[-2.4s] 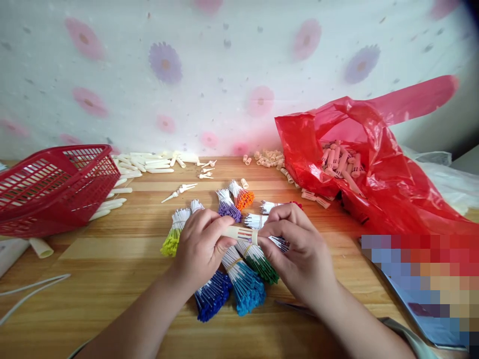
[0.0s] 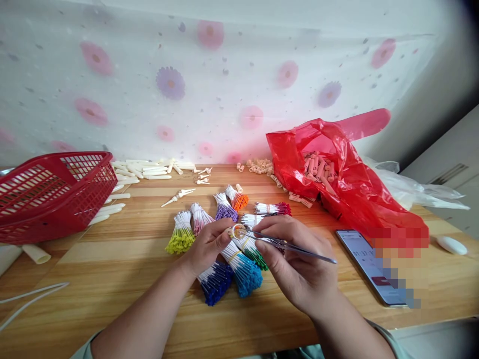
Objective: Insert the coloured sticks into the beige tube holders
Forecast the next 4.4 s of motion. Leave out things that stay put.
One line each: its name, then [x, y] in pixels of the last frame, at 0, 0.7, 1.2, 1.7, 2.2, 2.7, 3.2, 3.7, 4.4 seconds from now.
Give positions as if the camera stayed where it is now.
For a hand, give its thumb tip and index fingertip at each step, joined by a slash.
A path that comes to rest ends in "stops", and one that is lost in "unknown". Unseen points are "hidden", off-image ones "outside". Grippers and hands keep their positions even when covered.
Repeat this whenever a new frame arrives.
beige slotted tube holder: [237, 232] [238, 235] [238, 233] [239, 237] [237, 234] [237, 236] [236, 230] [192, 206] [211, 219]
metal tweezers: [290, 247] [290, 246] [297, 251] [292, 250] [285, 247] [293, 253] [323, 245] [302, 268] [310, 261]
left hand: [230, 235]/[236, 244] [234, 236]/[236, 243] [233, 236]/[239, 241] [235, 238]/[232, 247] [235, 238]/[240, 236] [234, 237]/[238, 243] [230, 235]/[236, 241] [213, 210]/[211, 217] [224, 219]/[221, 228]
right hand: [262, 246]/[260, 245] [262, 244]/[260, 243] [267, 249]/[266, 248] [262, 247]/[261, 247] [259, 244]/[257, 244] [263, 248]/[260, 248] [288, 238]/[289, 234] [319, 264]/[307, 268] [224, 264]/[223, 268]

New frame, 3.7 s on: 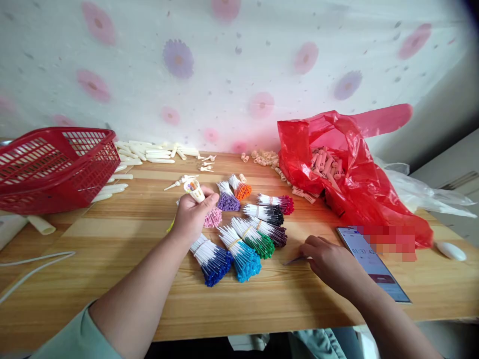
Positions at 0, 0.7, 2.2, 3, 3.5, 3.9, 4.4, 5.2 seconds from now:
beige slotted tube holder: [195, 190] [213, 205] [217, 207] [221, 206] [212, 202] [214, 206] [217, 213] [226, 218]
dark blue-tipped stick: hidden hidden hidden [230, 223] [236, 211] [242, 206] [265, 204] [253, 217]
left hand: [217, 196]/[213, 202] [227, 206]/[223, 214] [230, 209]/[224, 217] [238, 219]/[234, 223] [235, 211]/[236, 214] stops
right hand: [317, 257]/[304, 260] [223, 250]/[222, 253] [223, 243]/[222, 244] [238, 216]/[238, 217] [247, 202]/[245, 202] [250, 203]/[253, 209] [290, 215]/[290, 210] [266, 232]/[260, 230]

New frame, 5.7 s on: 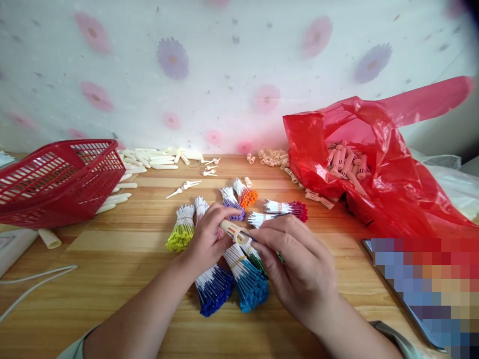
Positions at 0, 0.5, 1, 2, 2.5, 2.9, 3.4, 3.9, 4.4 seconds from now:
beige slotted tube holder: [236, 233] [238, 231] [238, 224] [231, 212] [247, 231] [252, 236] [216, 211] [225, 215] [233, 237]
light blue-tipped stick: hidden hidden hidden hidden hidden [266, 282] [238, 227] [247, 228] [296, 273]
left hand: [240, 234]/[242, 215] [235, 235]/[235, 217] [234, 227]/[229, 212] [240, 222]/[235, 227] [258, 244]/[251, 249] [260, 255]/[256, 254] [235, 227]/[235, 234] [242, 230]/[243, 237] [239, 231]/[242, 234]
right hand: [257, 245]/[249, 238] [257, 236]/[257, 239] [255, 227]/[254, 235] [265, 266]/[259, 268] [260, 271]/[262, 275] [299, 285]/[299, 299] [246, 230]/[246, 218] [253, 225]/[253, 230] [326, 295]/[319, 301]

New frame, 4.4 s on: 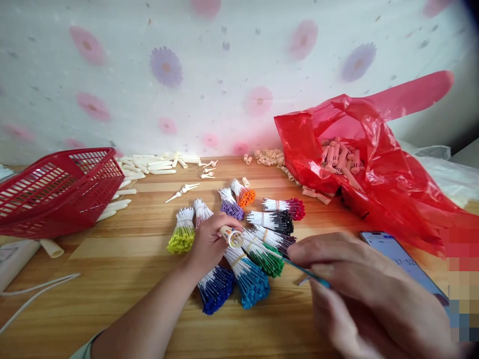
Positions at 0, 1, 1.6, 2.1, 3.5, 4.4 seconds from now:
beige slotted tube holder: [232, 236] [241, 230] [244, 227] [244, 222] [256, 238] [253, 233]
light blue-tipped stick: [288, 262] [256, 231] [249, 227] hidden hidden hidden
left hand: [238, 230]/[240, 232] [233, 234]/[241, 216] [237, 230]/[237, 217] [235, 227]/[236, 215] [244, 241]/[245, 251] [241, 237]/[241, 247]
right hand: [316, 280]/[309, 285] [266, 238]/[257, 233] [266, 224]/[262, 230] [260, 219]/[261, 222] [270, 243]/[270, 246] [276, 245]/[274, 244]

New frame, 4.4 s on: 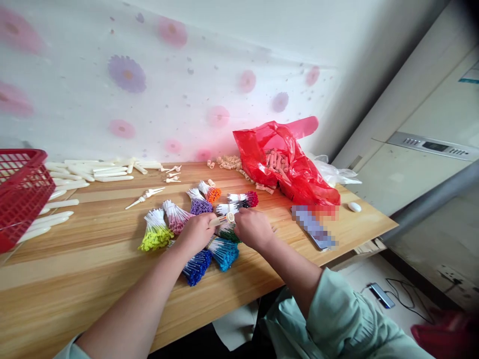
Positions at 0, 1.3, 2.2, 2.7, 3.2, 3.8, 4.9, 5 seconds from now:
beige slotted tube holder: [223, 219] [197, 214] [211, 225] [215, 217] [216, 211] [208, 214] [245, 238] [245, 237]
green-tipped stick: hidden [220, 211] [235, 209] [226, 211] [220, 208] hidden hidden hidden
left hand: [213, 225]/[215, 232] [214, 213]/[215, 216] [217, 217]/[215, 219] [217, 217]/[215, 212] [218, 214]/[211, 212] [207, 215]/[205, 218] [232, 234]/[239, 228] [233, 234]/[240, 228]
right hand: [241, 224]/[239, 225] [226, 205]/[225, 209] [242, 216]/[238, 215] [234, 213]/[229, 211] [232, 209]/[229, 210] [253, 197]/[250, 198] [249, 220]/[247, 223] [249, 221]/[247, 224]

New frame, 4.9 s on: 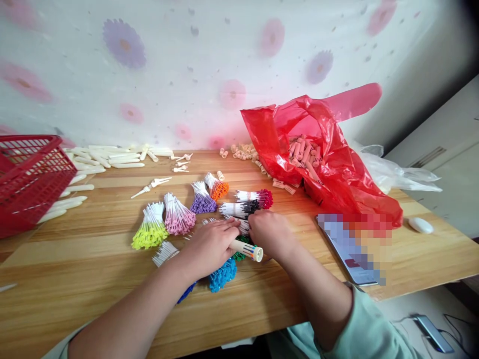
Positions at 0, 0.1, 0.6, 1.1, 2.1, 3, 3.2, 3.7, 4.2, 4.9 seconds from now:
beige slotted tube holder: [247, 249] [248, 249] [249, 246] [202, 207] [208, 225] [217, 217] [217, 215] [221, 210] [223, 209] [228, 230]
dark brown-tipped stick: hidden hidden [264, 228] [216, 216] [267, 237] [227, 213] [225, 214] hidden hidden hidden
left hand: [232, 243]/[242, 235] [233, 243]/[243, 236] [233, 243]/[242, 237] [223, 221]/[219, 230] [219, 218]/[219, 224] [213, 221]/[218, 207] [212, 219]/[215, 212] [218, 217]/[212, 212] [219, 216]/[210, 213] [215, 221]/[225, 223]
right hand: [255, 227]/[254, 229] [255, 227]/[253, 230] [279, 227]/[280, 233] [221, 216]/[219, 203] [289, 254]/[294, 245] [235, 215]/[233, 215] [236, 213]/[233, 216] [235, 206]/[235, 212] [232, 206]/[238, 210] [264, 202]/[259, 201]

